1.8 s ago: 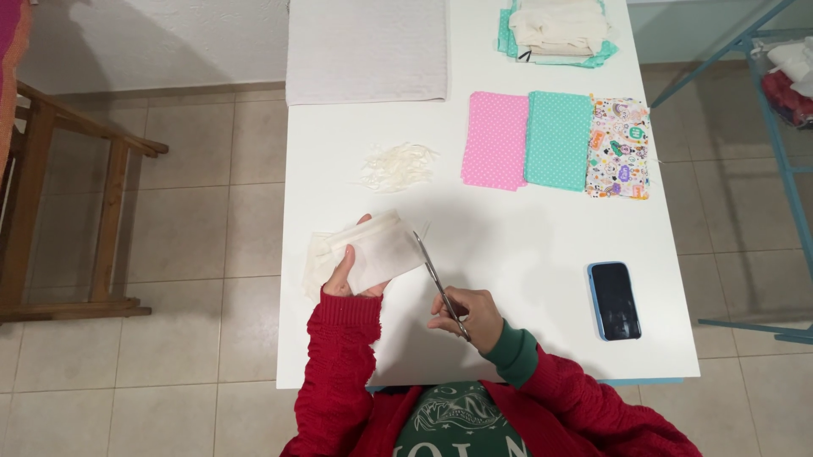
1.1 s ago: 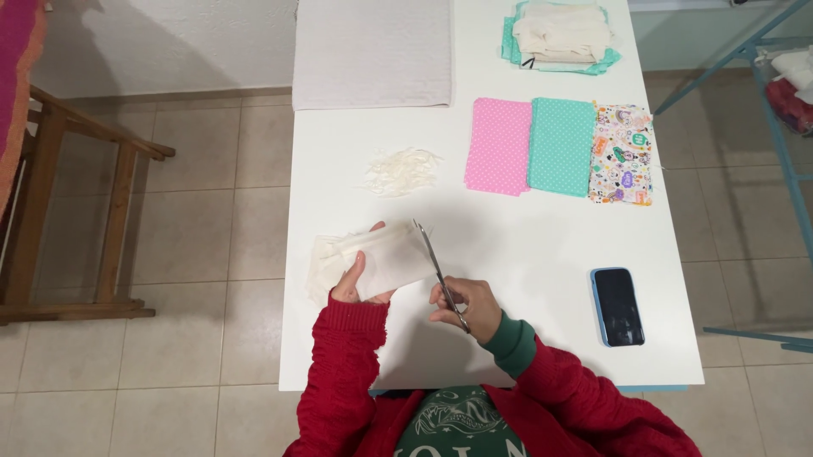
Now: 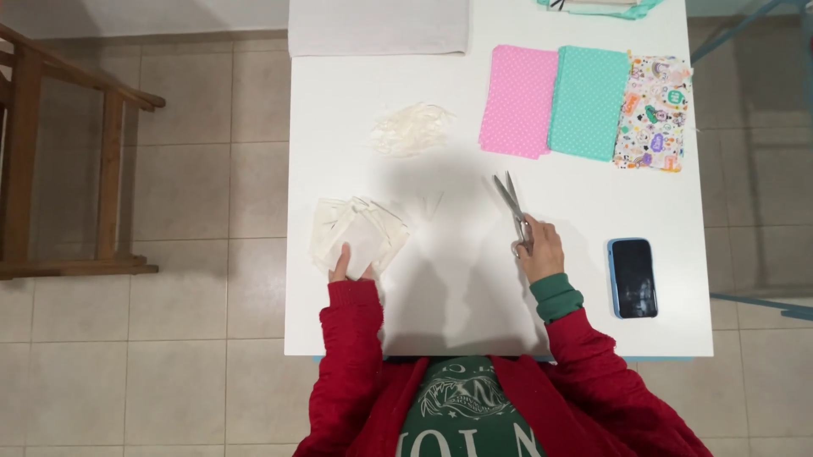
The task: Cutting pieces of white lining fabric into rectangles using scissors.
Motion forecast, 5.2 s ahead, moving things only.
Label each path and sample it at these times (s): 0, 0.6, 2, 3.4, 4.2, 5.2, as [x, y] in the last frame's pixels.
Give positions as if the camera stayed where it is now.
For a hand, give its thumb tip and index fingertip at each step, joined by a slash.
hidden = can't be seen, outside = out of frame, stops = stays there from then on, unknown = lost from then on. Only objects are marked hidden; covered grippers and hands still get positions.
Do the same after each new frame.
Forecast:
white lining fabric piece: [357, 242] [360, 233] [363, 259] [502, 287] [498, 281] [484, 275]
left hand: [342, 247]/[332, 258] [398, 250]/[376, 221] [389, 284]/[381, 285] [522, 303]/[493, 283] [482, 284]/[488, 275] [449, 248]/[486, 264]
right hand: [518, 248]/[526, 215] [429, 251]/[425, 218] [391, 271]/[398, 268] [498, 310]/[506, 299] [518, 277]/[522, 267] [520, 261]/[495, 264]

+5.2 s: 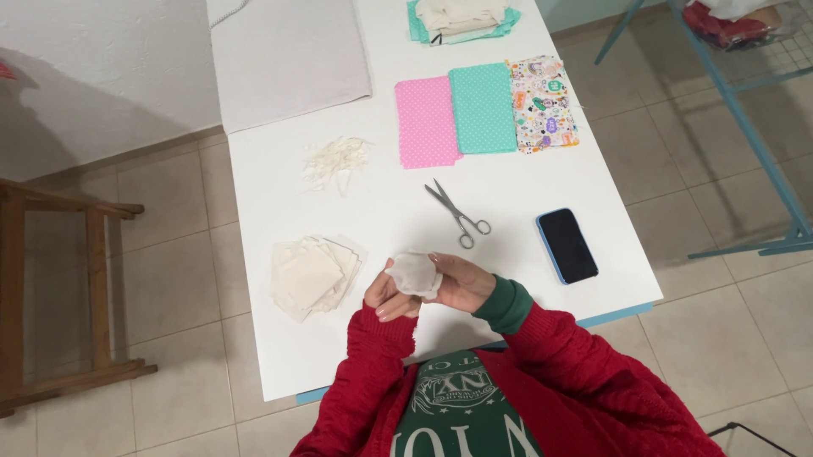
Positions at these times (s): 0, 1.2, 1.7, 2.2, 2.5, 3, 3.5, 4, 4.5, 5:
white lining fabric piece: [414, 274] [419, 279] [417, 290] [414, 267] [408, 258] [390, 269] [405, 265] [408, 277] [396, 279] [415, 279]
left hand: [388, 262]/[417, 265] [379, 282]/[402, 285] [375, 269]/[380, 330] [363, 265]/[390, 261] [385, 261]/[393, 256] [362, 263]/[364, 255] [382, 261]/[379, 250] [396, 269]/[401, 255] [380, 265]/[387, 261] [389, 269]/[390, 270]
right hand: [429, 249]/[409, 258] [443, 260]/[423, 256] [440, 273]/[423, 271] [437, 284]/[429, 288] [425, 257]/[436, 273] [408, 275]/[410, 253] [422, 255]/[416, 249] [417, 262]/[420, 259] [414, 281]/[418, 266] [431, 267]/[439, 237]

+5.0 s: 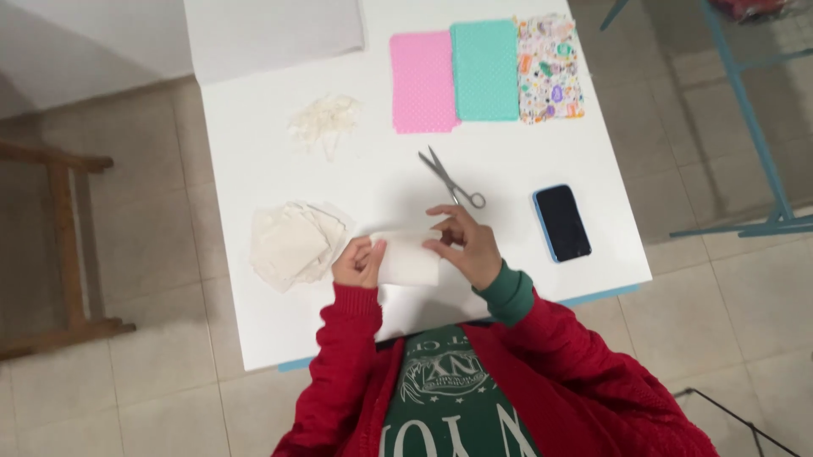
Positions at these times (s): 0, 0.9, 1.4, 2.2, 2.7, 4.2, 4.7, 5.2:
white lining fabric piece: [406, 258] [446, 253] [457, 251] stops
white lining fabric piece: [290, 244] [290, 244] [297, 252] [339, 266] [347, 269] [374, 269] [355, 271] [359, 269]
left hand: [379, 245]/[379, 246] [343, 269]/[341, 264] [329, 265]/[325, 264] [326, 266]/[329, 264] [345, 264]/[341, 273] [381, 293]/[379, 294] [327, 276]/[339, 255] [325, 278]/[354, 252]
right hand: [425, 247]/[433, 215] [429, 274]/[418, 245] [414, 269]/[406, 246] [355, 256]/[355, 249] [347, 276]/[350, 266] [363, 254]/[363, 238] [383, 262]/[375, 299] [396, 249]/[377, 271]

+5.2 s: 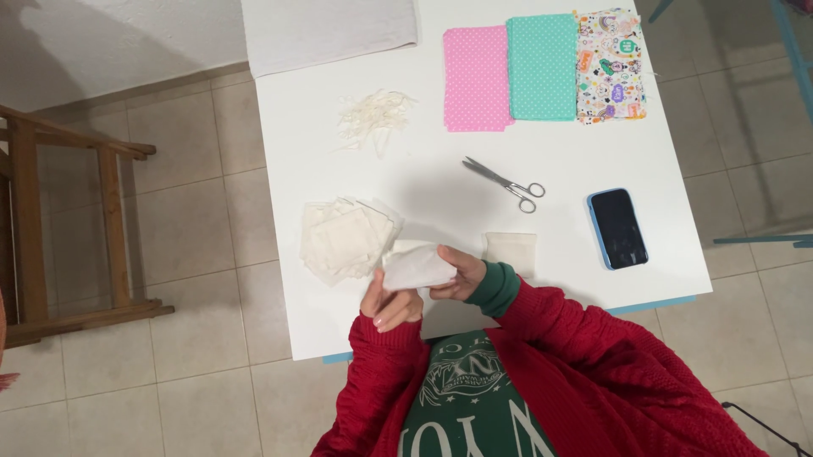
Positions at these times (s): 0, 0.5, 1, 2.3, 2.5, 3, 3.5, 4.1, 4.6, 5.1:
white lining fabric piece: [417, 267] [427, 282] [414, 277] [469, 291] [493, 300] [504, 262] [497, 260] [506, 249] [507, 257] [507, 257]
white lining fabric piece: [342, 240] [342, 240] [342, 240] [342, 240] [342, 240] [342, 240] [342, 240] [342, 240] [355, 242] [402, 268]
left hand: [374, 272]/[404, 248] [405, 263]/[403, 254] [381, 267]/[388, 240] [442, 294]/[432, 277] [474, 305]/[480, 308] [485, 274]/[490, 251] [478, 282]/[485, 259] [352, 241]/[342, 227] [365, 248]/[358, 255] [413, 274]/[378, 249]
right hand: [444, 246]/[424, 267] [443, 264]/[444, 284] [439, 272]/[449, 287] [479, 292]/[490, 274] [503, 292]/[504, 285] [520, 254]/[529, 255] [505, 256]/[511, 235] [478, 276]/[474, 240] [412, 262]/[407, 260] [404, 267]/[403, 264]

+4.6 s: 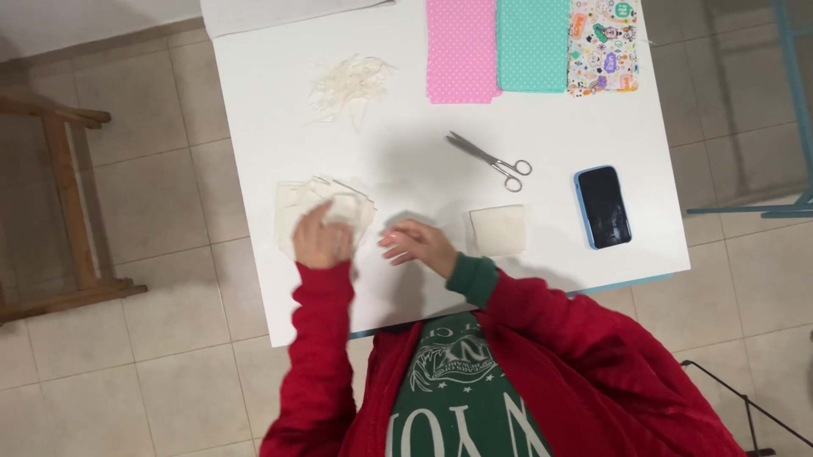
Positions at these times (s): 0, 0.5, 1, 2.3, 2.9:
white lining fabric piece: [333, 216] [386, 246] [395, 252] [411, 254] [429, 251]
left hand: [345, 219]/[338, 226] [397, 246]/[359, 221] [392, 228]/[374, 238] [371, 238]/[390, 232] [390, 261]/[431, 248]
right hand: [395, 233]/[390, 230] [387, 240]/[386, 236] [384, 261]/[381, 255] [438, 240]/[413, 254] [443, 212]/[443, 247]

